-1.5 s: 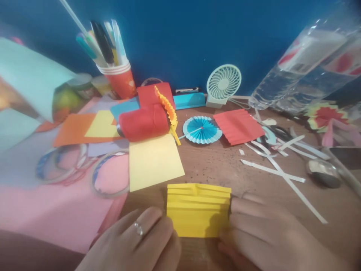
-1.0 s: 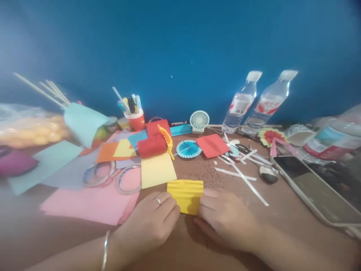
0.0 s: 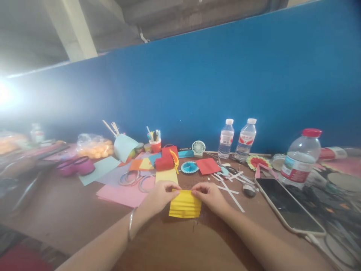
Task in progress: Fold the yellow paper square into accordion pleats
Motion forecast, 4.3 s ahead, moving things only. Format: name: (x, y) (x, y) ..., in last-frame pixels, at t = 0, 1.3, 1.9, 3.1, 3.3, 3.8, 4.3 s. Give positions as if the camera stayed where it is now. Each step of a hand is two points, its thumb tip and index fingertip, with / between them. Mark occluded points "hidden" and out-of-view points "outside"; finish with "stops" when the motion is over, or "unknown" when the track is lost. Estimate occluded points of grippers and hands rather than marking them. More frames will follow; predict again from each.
yellow pleated paper square: (185, 204) (191, 192) (190, 192) (190, 194) (190, 194) (189, 197) (188, 193)
left hand: (178, 192)/(181, 191) (188, 190)/(190, 190) (188, 191)/(190, 193) (184, 184)/(185, 184) (182, 183)/(186, 187) (184, 187)/(183, 188) (184, 189)/(184, 186)
right hand: (194, 192)/(191, 194) (193, 190)/(192, 191) (194, 191)/(192, 190) (198, 182)/(197, 185) (198, 181)/(196, 185) (196, 187)/(192, 184) (195, 189)/(192, 186)

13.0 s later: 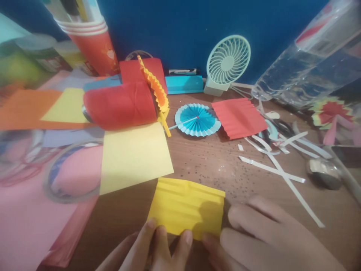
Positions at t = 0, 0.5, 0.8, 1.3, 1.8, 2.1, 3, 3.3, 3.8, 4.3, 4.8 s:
yellow pleated paper square: (187, 209) (187, 207) (186, 206) (186, 205) outside outside (187, 265) outside outside outside outside

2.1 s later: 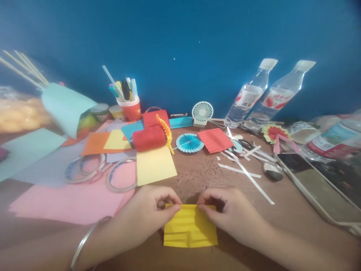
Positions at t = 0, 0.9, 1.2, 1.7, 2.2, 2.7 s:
yellow pleated paper square: (190, 226) (189, 225) (190, 228) (191, 230) (192, 230) (199, 242)
left hand: (178, 207)/(179, 213) (167, 208)/(175, 214) (162, 215)/(174, 215) (163, 219)/(178, 216) (162, 217)/(172, 224) (180, 206)/(185, 199)
right hand: (206, 205)/(201, 214) (205, 204)/(200, 210) (207, 209)/(203, 216) (206, 212)/(206, 221) (206, 211)/(199, 215) (220, 211)/(196, 206)

